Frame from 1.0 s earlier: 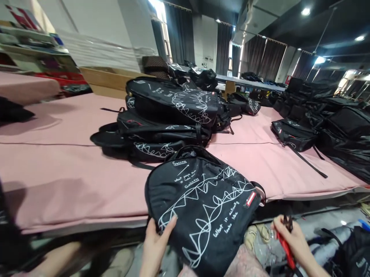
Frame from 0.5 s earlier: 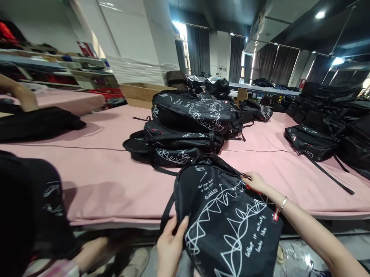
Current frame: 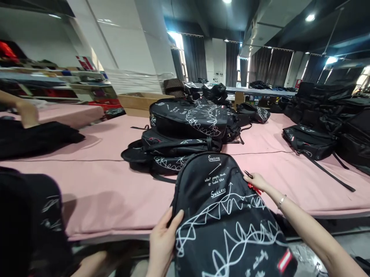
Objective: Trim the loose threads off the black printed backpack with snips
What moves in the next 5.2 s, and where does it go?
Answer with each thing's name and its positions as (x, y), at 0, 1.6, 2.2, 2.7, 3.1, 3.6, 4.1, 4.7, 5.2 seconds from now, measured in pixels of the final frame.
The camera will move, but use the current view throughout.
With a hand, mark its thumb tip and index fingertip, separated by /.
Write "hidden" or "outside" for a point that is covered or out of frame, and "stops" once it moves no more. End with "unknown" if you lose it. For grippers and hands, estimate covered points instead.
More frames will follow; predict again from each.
black printed backpack: (225, 219) (245, 222) (245, 218) (246, 217) (246, 218) (242, 218) (243, 217) (248, 216) (247, 216)
thread snips with red ribbon: (250, 176) (306, 251) outside outside (323, 272) (319, 273) (320, 270) outside outside
right hand: (242, 178)/(246, 184) (308, 247)/(303, 241) outside (313, 276)/(310, 273) (320, 272)/outside (315, 273)/outside (308, 261)/(311, 265) outside outside

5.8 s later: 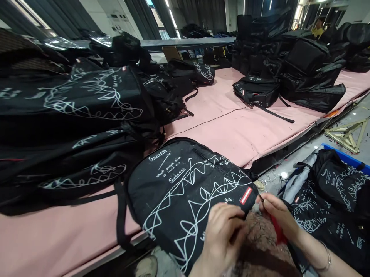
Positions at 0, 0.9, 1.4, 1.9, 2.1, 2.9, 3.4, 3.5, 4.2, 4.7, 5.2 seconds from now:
black printed backpack: (188, 197) (189, 199) (188, 202) (187, 203) (186, 204) stops
thread snips with red ribbon: (262, 201) (260, 182) (258, 182) (254, 185) (253, 187) (256, 183) (255, 177) (255, 176) (255, 177) (254, 177) (250, 182)
left hand: (243, 226)/(248, 228) (226, 234)/(225, 211) (227, 235)/(225, 211) (231, 233)/(225, 213) (233, 232)/(226, 213) (234, 232)/(226, 213) (233, 232)/(225, 213) (232, 232)/(225, 213) (230, 234)/(225, 213) (228, 234)/(224, 214) (232, 233)/(225, 214)
right hand: (262, 200)/(258, 201) (260, 184)/(255, 184) (257, 185)/(253, 184) (253, 189)/(249, 189) (252, 190)/(248, 191) (255, 189)/(250, 184) (256, 182)/(255, 178) (255, 183)/(254, 179) (255, 181)/(255, 178) (254, 184)/(254, 180) (250, 189)/(247, 187)

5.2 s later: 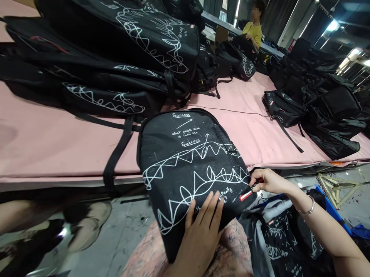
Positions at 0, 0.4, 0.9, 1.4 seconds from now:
thread snips with red ribbon: (256, 185) (254, 185) (255, 184) (263, 181)
right hand: (253, 190)/(252, 188) (251, 192)/(250, 189) (251, 192)/(250, 190) (262, 186)/(261, 182)

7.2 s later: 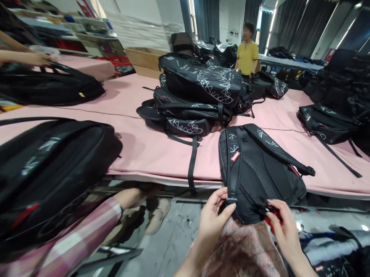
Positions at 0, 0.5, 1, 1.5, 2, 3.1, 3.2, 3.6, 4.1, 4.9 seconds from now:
thread snips with red ribbon: (272, 209) (250, 205) (248, 203) (252, 197) (236, 189) (235, 186) (232, 193) (239, 205) (234, 199) (238, 196)
left hand: (235, 204)/(230, 191) (236, 211)/(233, 198) (237, 212)/(235, 200) (235, 212)/(233, 201) (214, 200)/(213, 207) (219, 199)/(224, 197) (217, 197)/(221, 193) (216, 194)/(221, 191) (221, 195)/(225, 193) (222, 196)/(227, 193)
right hand: (272, 214)/(269, 204) (257, 207)/(251, 202) (253, 206)/(248, 202) (256, 199)/(251, 195) (226, 193)/(230, 196) (228, 188)/(227, 189) (228, 195)/(227, 198) (238, 211)/(236, 201) (240, 202)/(235, 199) (242, 199)/(239, 197)

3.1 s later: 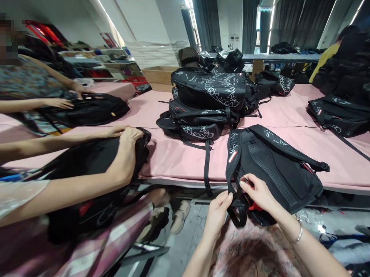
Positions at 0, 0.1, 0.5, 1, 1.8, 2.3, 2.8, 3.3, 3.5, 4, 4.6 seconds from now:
thread snips with red ribbon: (247, 182) (245, 189) (252, 200) (247, 195) (251, 192) (261, 185) (247, 202) (249, 198) (250, 196) (243, 204) (246, 205)
left hand: (233, 194)/(237, 193) (231, 193)/(235, 190) (230, 191)/(235, 187) (235, 192)/(239, 189) (236, 192)/(241, 189) (237, 192)/(241, 189) (234, 190)/(234, 190) (232, 186)/(230, 184) (231, 191)/(228, 187) (235, 202)/(234, 199) (234, 193)/(231, 203)
right hand: (240, 184)/(240, 185) (242, 192)/(241, 194) (252, 205)/(250, 197) (253, 198)/(248, 194) (255, 194)/(252, 193) (257, 179)/(258, 187) (239, 207)/(239, 206) (244, 200)/(242, 193) (240, 198)/(240, 199) (238, 205)/(236, 206) (240, 206)/(241, 209)

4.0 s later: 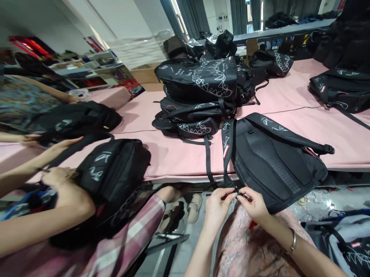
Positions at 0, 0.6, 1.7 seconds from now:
thread snips with red ribbon: (244, 195) (247, 196) (253, 199)
left hand: (235, 194)/(235, 191) (232, 187)/(232, 196) (234, 181)/(228, 195)
right hand: (239, 196)/(237, 198) (241, 197)/(242, 200) (254, 201)/(249, 194)

